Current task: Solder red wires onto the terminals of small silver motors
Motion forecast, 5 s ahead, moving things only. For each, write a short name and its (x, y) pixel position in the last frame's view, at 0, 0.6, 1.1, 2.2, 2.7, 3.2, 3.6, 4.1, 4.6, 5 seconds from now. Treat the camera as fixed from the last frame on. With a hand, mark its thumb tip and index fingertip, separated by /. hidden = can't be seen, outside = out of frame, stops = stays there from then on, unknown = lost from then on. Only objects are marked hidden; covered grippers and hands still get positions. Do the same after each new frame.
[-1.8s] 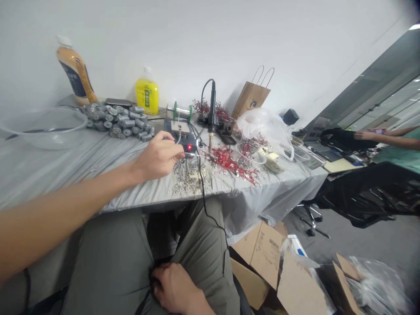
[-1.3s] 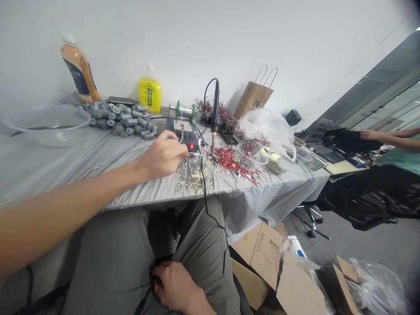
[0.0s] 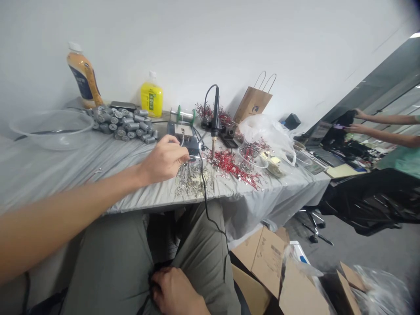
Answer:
small silver motor: hidden hidden hidden hidden (158, 166) (158, 166) (156, 170) (197, 185) (197, 170) (201, 164)
left hand: (188, 154)/(182, 164) (188, 156)/(183, 165) (189, 155)/(181, 165) (189, 154)/(182, 164) (180, 133)/(178, 137) unknown
right hand: (155, 295)/(152, 294) (154, 293)/(153, 293) (155, 293)/(152, 293) (155, 294)/(152, 294) (156, 292)/(151, 291) (153, 297)/(144, 295) (218, 228)/(210, 227) (226, 168)/(224, 168) (238, 153)/(233, 156) (243, 157)/(240, 162)

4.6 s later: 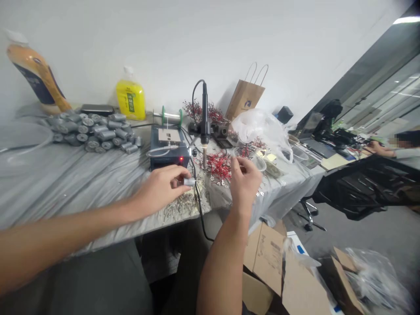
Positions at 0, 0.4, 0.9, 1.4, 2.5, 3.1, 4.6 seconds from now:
small silver motor: (189, 182) (193, 175) (193, 175) (194, 174) (197, 176) stops
short red wire: (230, 157) (233, 166) (228, 165) (217, 160) (215, 171) (211, 174) (211, 174)
left hand: (191, 187)/(190, 181) (196, 180)/(193, 174) (195, 180)/(192, 171) (196, 178)/(194, 172) stops
right hand: (234, 159)/(229, 163) (239, 165)/(237, 170) (233, 167)/(230, 164) (223, 162)/(220, 161) (219, 170)/(217, 169) (218, 174)/(214, 173) (217, 174)/(213, 173)

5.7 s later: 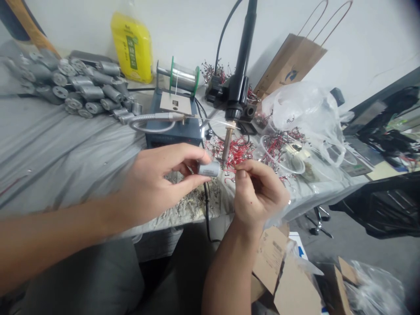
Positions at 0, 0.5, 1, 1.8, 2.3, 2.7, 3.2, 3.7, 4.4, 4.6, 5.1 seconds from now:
left hand: (212, 176)/(211, 165) (209, 176)/(211, 165) (207, 175)/(211, 165) (210, 176)/(209, 163) (213, 178)/(211, 163) (210, 177)/(210, 163) (213, 175)/(211, 162) (212, 177)/(212, 163) (206, 171)/(212, 162) stops

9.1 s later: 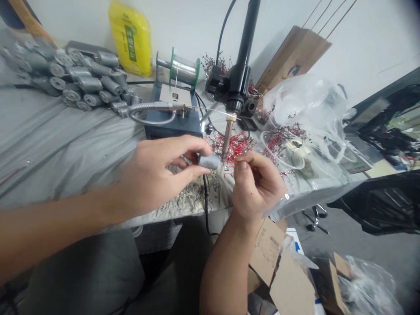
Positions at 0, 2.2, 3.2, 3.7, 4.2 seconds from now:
small silver motor: (209, 161) (201, 159) stops
left hand: (212, 166)/(209, 155) (204, 163)/(202, 157) stops
right hand: (241, 161)/(236, 162) (297, 131)/(301, 146) (351, 108)/(327, 125) (323, 121)/(323, 143) (346, 116)/(330, 133)

